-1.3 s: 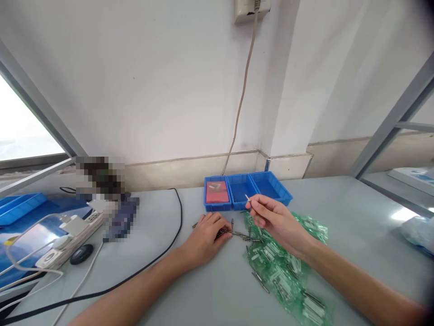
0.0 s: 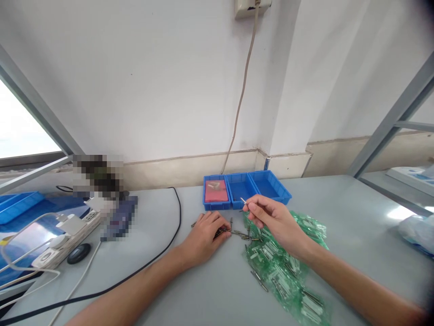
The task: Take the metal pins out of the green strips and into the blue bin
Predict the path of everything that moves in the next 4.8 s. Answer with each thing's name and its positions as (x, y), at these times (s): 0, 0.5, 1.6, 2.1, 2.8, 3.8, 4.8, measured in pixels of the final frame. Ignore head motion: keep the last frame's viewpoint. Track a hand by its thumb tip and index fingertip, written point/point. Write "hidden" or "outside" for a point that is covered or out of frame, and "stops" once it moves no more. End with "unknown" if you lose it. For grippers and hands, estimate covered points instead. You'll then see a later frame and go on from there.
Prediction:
metal pin: (244, 202) (245, 199) stops
right hand: (249, 202)/(245, 211) (250, 201)/(247, 210) (251, 198)/(247, 208) (251, 199)/(253, 208) stops

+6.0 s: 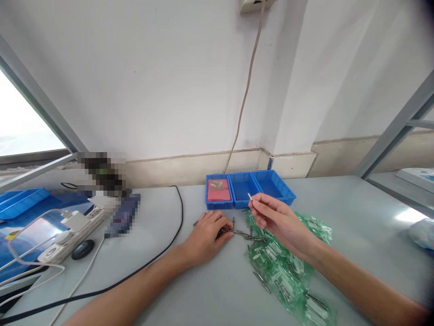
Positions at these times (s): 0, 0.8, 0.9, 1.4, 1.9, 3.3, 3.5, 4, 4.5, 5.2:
right hand: (253, 199)/(253, 209) (253, 200)/(252, 209) (253, 200)/(252, 209) (253, 200)/(252, 209) (253, 200)/(252, 209) (260, 195)/(257, 205) (260, 193)/(258, 206) (254, 200)/(256, 203) (258, 195)/(256, 202) (257, 196)/(255, 201)

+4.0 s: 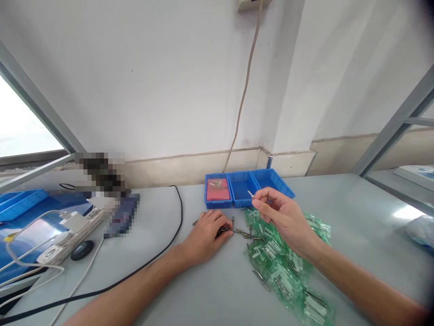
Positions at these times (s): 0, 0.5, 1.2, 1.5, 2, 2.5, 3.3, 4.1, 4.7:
metal pin: (251, 194) (253, 192) (252, 192) (247, 198) (255, 192) (252, 196) (252, 194) (257, 192) (244, 206)
right hand: (253, 199)/(255, 202) (257, 194)/(255, 201) (257, 195)/(255, 200) (252, 201)/(254, 204) (259, 194)/(258, 206) (254, 199)/(256, 205) (255, 197)/(258, 203) (259, 194)/(255, 202) (251, 208)/(251, 211)

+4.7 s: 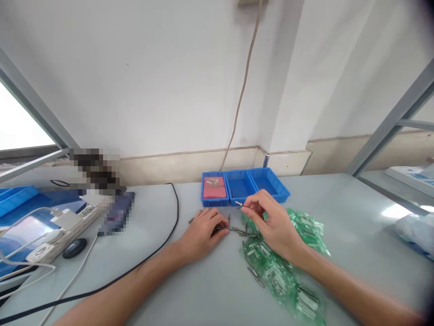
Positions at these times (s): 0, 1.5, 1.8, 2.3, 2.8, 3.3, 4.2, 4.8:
metal pin: (239, 204) (249, 191) (247, 194) (241, 194) (234, 193) stops
right hand: (247, 206)/(246, 209) (256, 193)/(254, 194) (255, 196)/(251, 198) (249, 202)/(242, 194) (237, 226)/(241, 231) (238, 222)/(241, 229) (247, 204)/(241, 204) (250, 195)/(243, 201)

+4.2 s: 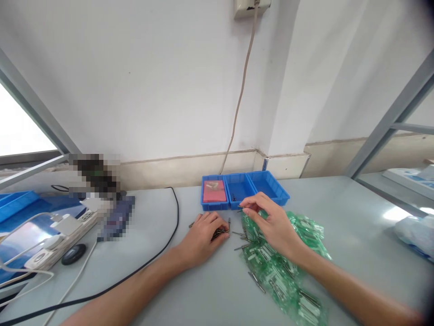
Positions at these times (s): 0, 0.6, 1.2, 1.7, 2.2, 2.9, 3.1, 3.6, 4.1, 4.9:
metal pin: (241, 208) (244, 205) (242, 204) (243, 206) (244, 200) (244, 201) (244, 202) (250, 195) (244, 198) (242, 201)
right hand: (247, 207)/(241, 207) (250, 199)/(244, 205) (244, 205)/(242, 201) (247, 200)/(240, 205) (248, 200)/(244, 195) (248, 199)/(243, 198) (246, 201)/(241, 199) (251, 196)/(248, 202) (247, 201)/(242, 203) (243, 204)/(245, 208)

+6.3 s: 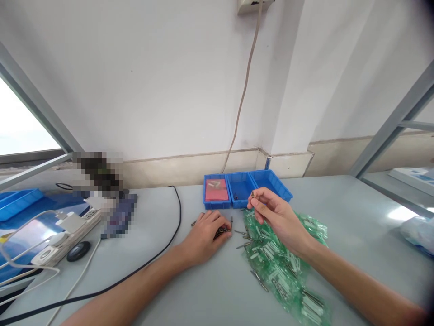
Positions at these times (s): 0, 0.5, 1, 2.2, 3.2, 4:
metal pin: (252, 196) (251, 200) (245, 209) (249, 197) (245, 199) (247, 203)
right hand: (252, 197)/(251, 200) (248, 202)/(257, 205) (247, 204)/(256, 207) (250, 199)/(248, 204) (247, 203)/(250, 206) (249, 206)/(248, 212)

